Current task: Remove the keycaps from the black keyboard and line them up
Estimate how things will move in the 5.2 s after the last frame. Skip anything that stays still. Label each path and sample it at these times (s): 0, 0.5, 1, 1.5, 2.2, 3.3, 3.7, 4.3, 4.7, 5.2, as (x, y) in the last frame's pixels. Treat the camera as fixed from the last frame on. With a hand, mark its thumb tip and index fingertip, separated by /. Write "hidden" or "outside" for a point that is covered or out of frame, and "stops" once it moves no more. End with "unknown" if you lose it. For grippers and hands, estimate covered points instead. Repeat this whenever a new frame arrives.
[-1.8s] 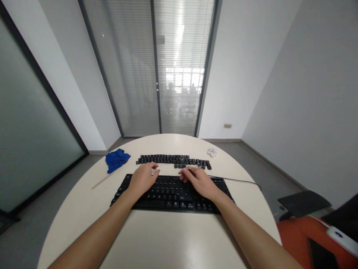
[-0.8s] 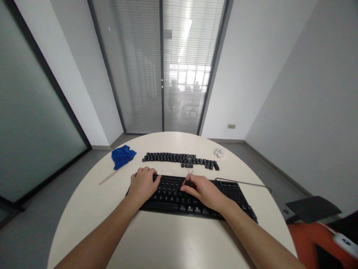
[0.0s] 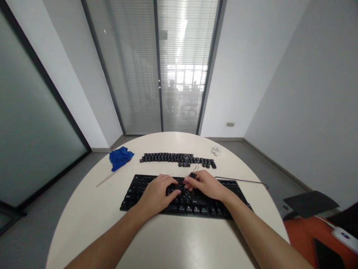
black-handled wire keycap puller: (192, 176) (191, 175) (190, 175) (190, 175) (191, 173) (203, 165) stops
black keycap: (186, 190) (180, 183) (179, 182) (178, 180) (180, 184) (173, 166) (176, 164) (176, 165) (176, 164) (180, 162)
left hand: (179, 191)/(178, 186) (178, 188)/(179, 184) (176, 185)/(179, 184) (176, 182)/(177, 183) (177, 187)/(182, 182) (173, 169)/(174, 166) (175, 168)/(176, 165) (175, 168)/(176, 165) (176, 165)/(176, 162) (181, 165)/(183, 161)
right hand: (185, 179)/(185, 187) (183, 176)/(181, 184) (182, 179)/(180, 184) (181, 180)/(179, 179) (182, 177)/(181, 176) (195, 166)/(194, 169) stops

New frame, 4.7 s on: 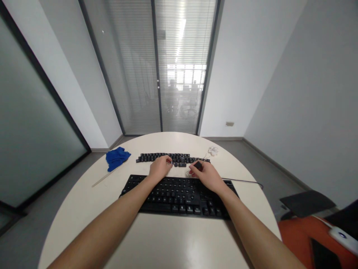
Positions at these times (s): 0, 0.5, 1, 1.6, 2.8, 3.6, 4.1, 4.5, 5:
black-handled wire keycap puller: (198, 165) (198, 165) (198, 165) (199, 165) (194, 169) (176, 185) (178, 181) (183, 177) (183, 174)
left hand: (171, 165)/(172, 162) (177, 165)/(178, 161) (175, 166)/(176, 162) (174, 166)/(176, 163) (168, 168)/(171, 166) (157, 180)/(162, 178) (157, 181)/(163, 179) (157, 181)/(163, 180) (172, 190)/(175, 184)
right hand: (190, 166)/(190, 169) (190, 166)/(190, 169) (190, 166)/(190, 169) (191, 166)/(191, 168) (186, 168)/(185, 175) (169, 191)/(166, 188) (172, 186)/(179, 193) (176, 180)/(177, 190) (176, 175)/(176, 183)

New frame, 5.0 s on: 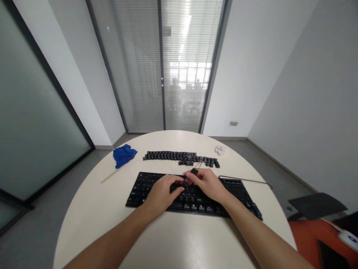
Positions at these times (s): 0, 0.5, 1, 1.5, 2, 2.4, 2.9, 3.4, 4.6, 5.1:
black-handled wire keycap puller: (194, 173) (191, 175) (192, 173) (192, 175) (192, 176) (197, 174) (200, 171) stops
black keycap: (184, 185) (180, 183) (181, 181) (181, 178) (181, 178) (172, 173) (176, 161) stops
left hand: (182, 188)/(185, 182) (180, 183)/(184, 181) (181, 185)/(184, 181) (176, 182)/(180, 179) (180, 182)/(182, 179) (172, 175)/(173, 171) (178, 163)/(180, 160) (181, 162)/(182, 158) (178, 164)/(179, 162) (179, 164)/(181, 161)
right hand: (186, 174)/(186, 181) (184, 179)/(180, 180) (184, 177)/(182, 177) (184, 178)/(183, 179) (183, 181)/(184, 178) (187, 174)/(187, 177) (190, 172)/(190, 175) stops

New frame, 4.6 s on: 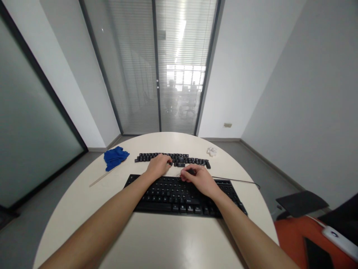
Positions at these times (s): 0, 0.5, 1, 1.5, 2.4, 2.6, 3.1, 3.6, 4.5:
black-handled wire keycap puller: (191, 172) (191, 172) (191, 173) (179, 181) (176, 177) (179, 174) (181, 175) stops
black keycap: hidden hidden hidden hidden hidden (170, 187) (170, 184) (169, 182) (167, 179)
left hand: (169, 165)/(171, 163) (171, 166)/(173, 162) (171, 166)/(174, 162) (162, 173)/(163, 169) (160, 188)/(161, 186) (164, 189)/(163, 185) (168, 187)/(169, 184) (168, 185)/(170, 182) (166, 181)/(168, 178)
right hand: (181, 172)/(181, 176) (181, 172)/(182, 176) (181, 173)/(181, 177) (170, 183)/(170, 187) (168, 180)/(170, 190) (170, 177)/(171, 186) (172, 176)/(171, 183) (173, 177)/(171, 182) (173, 177)/(168, 175)

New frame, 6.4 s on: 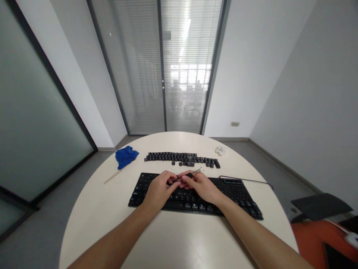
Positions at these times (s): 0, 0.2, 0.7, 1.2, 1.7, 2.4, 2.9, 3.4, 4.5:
black-handled wire keycap puller: (189, 176) (190, 175) (190, 173) (194, 172) (198, 169) (201, 166) (202, 167) (203, 167) (187, 177)
black keycap: (173, 163) (173, 163) (173, 163) (173, 163) (173, 163) (173, 163) (182, 164) (182, 164) (177, 163)
black keycap: (176, 181) (176, 181) (179, 179) (175, 180) (172, 181) (175, 170) (177, 164) (177, 164) (173, 163)
left hand: (179, 182)/(177, 181) (180, 184)/(179, 181) (176, 180)/(179, 178) (179, 185)/(186, 180) (173, 184)/(172, 182) (171, 179)/(175, 176) (176, 165)/(179, 164) (178, 166)/(179, 164) (166, 180)/(168, 178)
right hand: (182, 177)/(177, 178) (183, 175)/(178, 175) (184, 174)/(180, 175) (185, 171)/(184, 174) (189, 168)/(189, 171) (192, 165)/(192, 168) (193, 165)/(193, 169) (194, 164)/(193, 168) (180, 181)/(180, 181)

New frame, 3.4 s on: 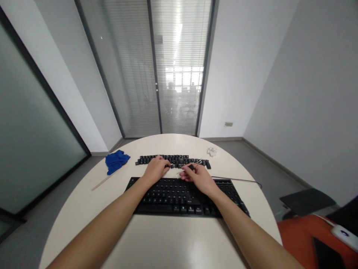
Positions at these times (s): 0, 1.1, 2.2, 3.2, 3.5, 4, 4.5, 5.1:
black-handled wire keycap puller: (191, 168) (175, 180) (170, 184) (174, 178) (175, 176) (178, 172) (177, 172) (182, 169)
black keycap: hidden hidden hidden (164, 187) (165, 184) (168, 184) (169, 185) (153, 171)
left hand: (169, 169)/(170, 166) (155, 183)/(157, 181) (159, 192)/(161, 188) (164, 189)/(165, 189) (163, 187)/(166, 179) (165, 187)/(170, 184) (168, 187)/(172, 187) (153, 173)/(156, 169)
right hand: (183, 166)/(182, 170) (168, 184)/(168, 184) (164, 188)/(169, 195) (167, 180)/(166, 186) (169, 178)/(168, 184) (171, 174)/(170, 175) (170, 174)/(170, 179) (176, 170)/(176, 176)

